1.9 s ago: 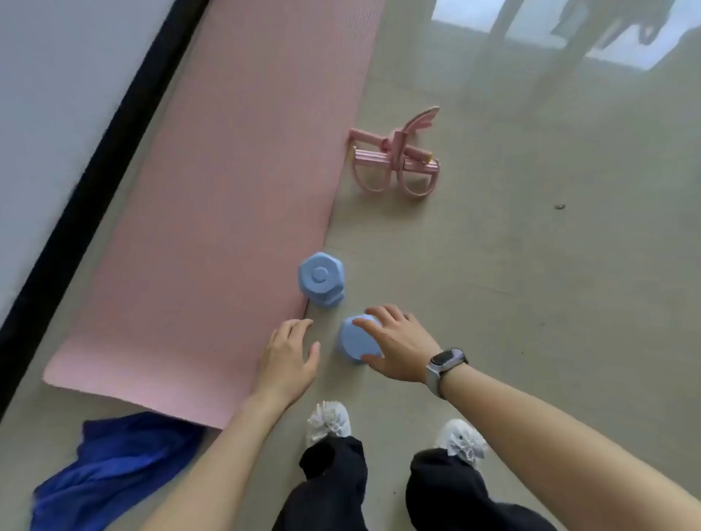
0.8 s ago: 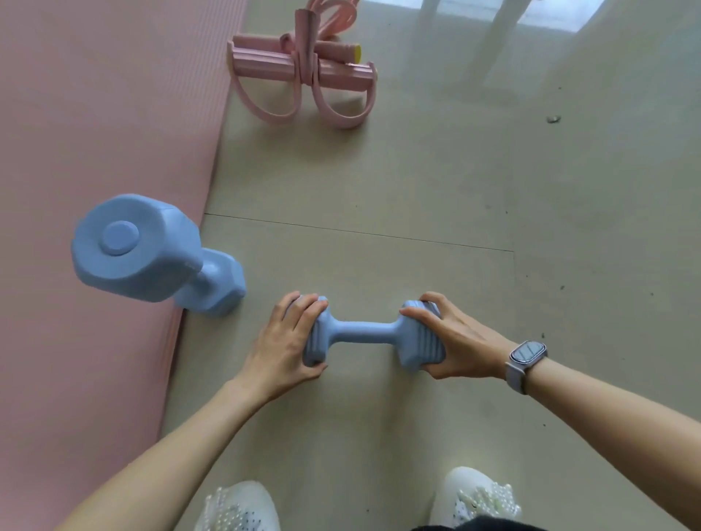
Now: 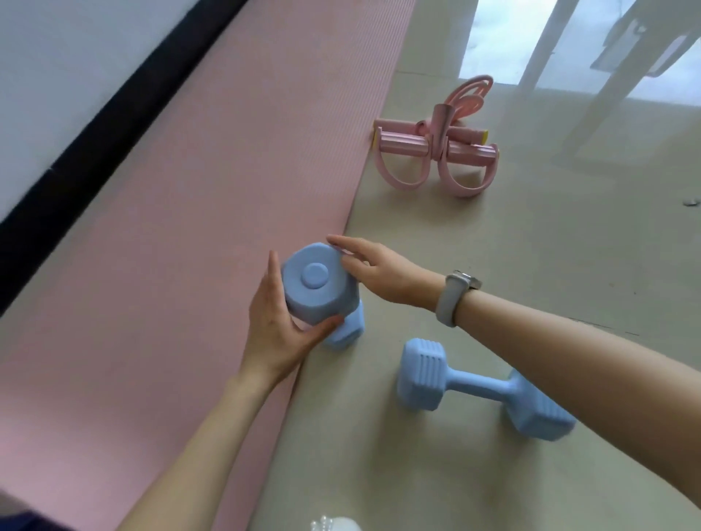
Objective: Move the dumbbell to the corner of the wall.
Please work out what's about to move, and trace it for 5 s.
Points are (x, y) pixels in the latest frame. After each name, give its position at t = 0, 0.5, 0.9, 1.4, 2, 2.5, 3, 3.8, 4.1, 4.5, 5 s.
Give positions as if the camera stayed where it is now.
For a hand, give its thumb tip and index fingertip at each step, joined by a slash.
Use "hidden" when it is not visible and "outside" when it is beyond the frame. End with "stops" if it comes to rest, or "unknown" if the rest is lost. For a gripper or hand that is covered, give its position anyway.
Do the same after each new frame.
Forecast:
light blue dumbbell: (479, 385) (479, 385) (479, 385) (479, 385) (472, 387) (593, 461) hidden hidden hidden hidden outside
light blue dumbbell: (326, 296) (398, 285) (413, 298) (410, 310) (409, 309) (380, 365) hidden hidden hidden hidden outside
left hand: (344, 315)/(274, 250) (439, 324)/(407, 236) (447, 334)/(431, 280) (405, 321)/(402, 305) (434, 320)/(423, 300) (406, 348)/(387, 355) unknown
right hand: (343, 259)/(327, 238) (425, 274)/(437, 232) (464, 303)/(470, 271) (471, 339)/(466, 292) (461, 414)/(474, 389) (554, 448)/(576, 455) unknown

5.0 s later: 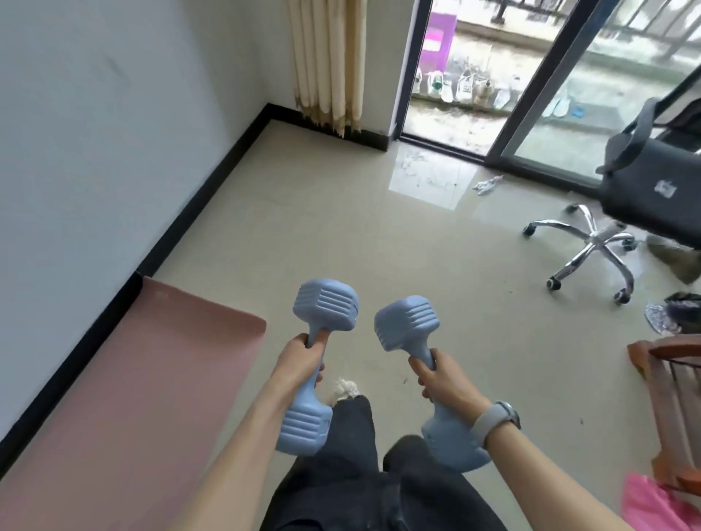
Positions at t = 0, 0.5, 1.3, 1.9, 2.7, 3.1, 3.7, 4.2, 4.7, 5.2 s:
light blue dumbbell: (429, 374) (399, 157) (295, 40) (287, 102) (286, 137) (280, 129) (278, 123) (275, 112) (273, 105) (273, 105)
light blue dumbbell: (312, 361) (327, 135) (239, 20) (253, 103) (263, 144) stops
left hand: (328, 322)/(326, 349) (333, 134)/(332, 156) (244, 32)/(248, 42) (257, 109)/(257, 114) (263, 145)/(263, 153) (269, 121)/(258, 113) (269, 117)/(266, 107) (270, 106)/(269, 98) (272, 105)/(261, 94) (268, 108)/(261, 103)
right hand: (411, 359)/(416, 366) (386, 151)/(392, 154) (286, 38)/(289, 38) (278, 99)/(282, 103) (280, 134)/(282, 136) (275, 127)/(275, 127) (278, 115)/(274, 118) (275, 100)/(273, 102) (274, 94)/(273, 91) (277, 96)/(280, 92)

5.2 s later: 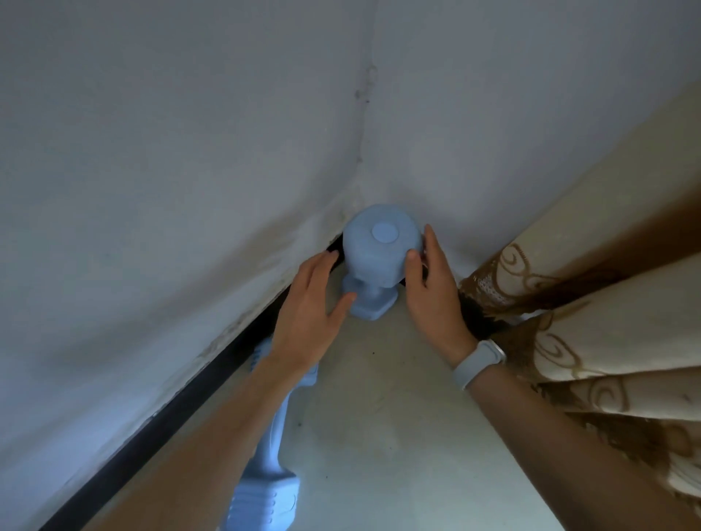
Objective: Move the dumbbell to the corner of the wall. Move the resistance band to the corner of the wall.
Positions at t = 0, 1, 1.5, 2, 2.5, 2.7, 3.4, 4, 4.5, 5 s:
light blue dumbbell: (273, 435) (288, 426) (342, 373) (423, 328) (435, 306) (436, 305) (423, 311) stops
left hand: (356, 288)/(333, 250) (327, 379)/(300, 334) (354, 339)/(336, 309) (438, 362)/(414, 301) (454, 330)/(413, 273) (452, 332)/(406, 279) unknown
right hand: (410, 251)/(426, 223) (337, 347)/(331, 347) (384, 323)/(391, 317) (450, 308)/(455, 276) (469, 287)/(471, 261) (468, 298)/(459, 268) unknown

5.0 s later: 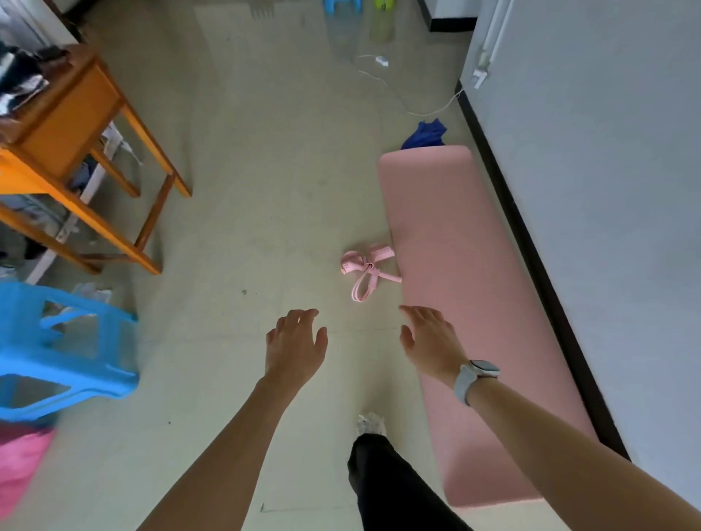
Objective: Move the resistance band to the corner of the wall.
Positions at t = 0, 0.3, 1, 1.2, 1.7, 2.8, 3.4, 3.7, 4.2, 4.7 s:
pink pedal resistance band: (368, 269) (368, 269) (368, 269) (369, 266) (365, 267) (396, 195) (434, 374) outside outside hidden
left hand: (321, 326)/(314, 308) (300, 216)/(298, 208) (341, 242)/(342, 236) (355, 259)/(353, 251) (357, 257)/(350, 257) (402, 158)/(401, 168) (422, 354)/(454, 322) outside/(587, 505) outside unknown
right hand: (405, 327)/(400, 304) (370, 221)/(369, 212) (358, 247)/(372, 242) (360, 265)/(375, 257) (367, 261)/(371, 258) (377, 160)/(395, 168) (436, 382)/(441, 396) outside unknown

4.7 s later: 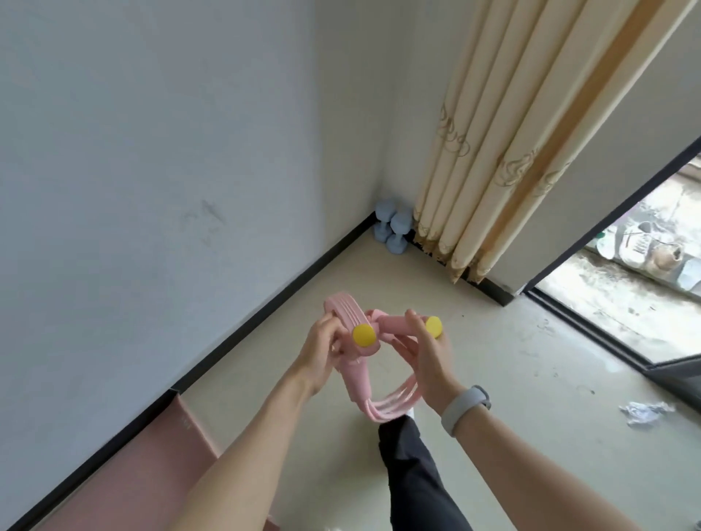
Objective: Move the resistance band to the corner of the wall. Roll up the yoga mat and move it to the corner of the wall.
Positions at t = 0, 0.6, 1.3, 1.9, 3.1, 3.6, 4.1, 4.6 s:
pink pedal resistance band: (372, 348) (384, 182) (374, 243) (371, 258) (366, 248) (366, 248) (366, 248) hidden
left hand: (356, 333)/(358, 325) (377, 176)/(380, 173) (366, 249)/(365, 251) (368, 268)/(371, 264) (363, 201)/(363, 196) (320, 184)/(314, 178) (187, 406)/(166, 415) outside
right hand: (401, 313)/(398, 322) (397, 205)/(393, 212) (388, 267)/(390, 262) (390, 275)/(394, 274) (389, 213)/(394, 207) (359, 187)/(354, 186) (234, 325)/(213, 327) outside

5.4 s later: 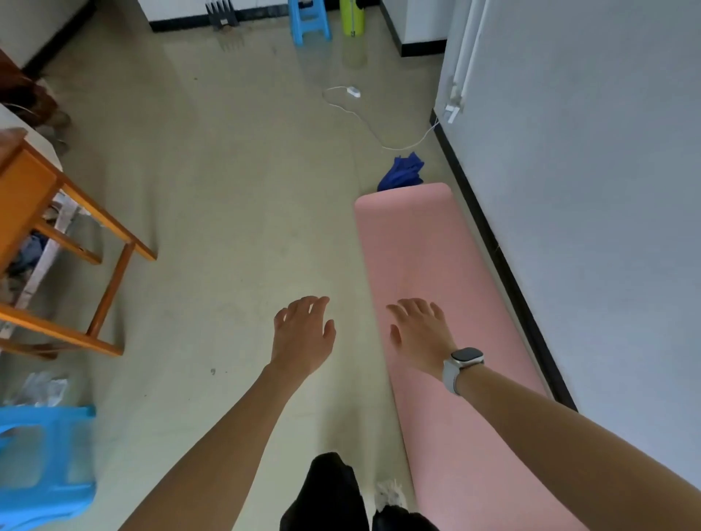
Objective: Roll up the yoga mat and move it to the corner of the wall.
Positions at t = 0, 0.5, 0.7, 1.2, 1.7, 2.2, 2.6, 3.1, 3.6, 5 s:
pink yoga mat: (460, 350) (460, 350) (460, 350) (460, 350) (460, 350) (460, 350) (460, 350) (413, 216) (413, 224) (423, 233)
left hand: (327, 316)/(324, 293) (287, 155)/(286, 147) (298, 120)/(299, 113) (344, 72)/(349, 70) (383, 67)/(392, 71) (407, 105)/(414, 112) (408, 165)/(413, 173) (406, 199)/(409, 198) (405, 204)/(411, 210) (412, 206)/(417, 216)
right hand: (393, 324)/(388, 304) (340, 159)/(342, 153) (345, 130)/(347, 126) (371, 88)/(375, 90) (386, 91)/(393, 98) (389, 120)/(394, 129) (393, 171)/(397, 179) (386, 195)/(396, 198) (390, 206)/(397, 213) (393, 218)/(406, 228)

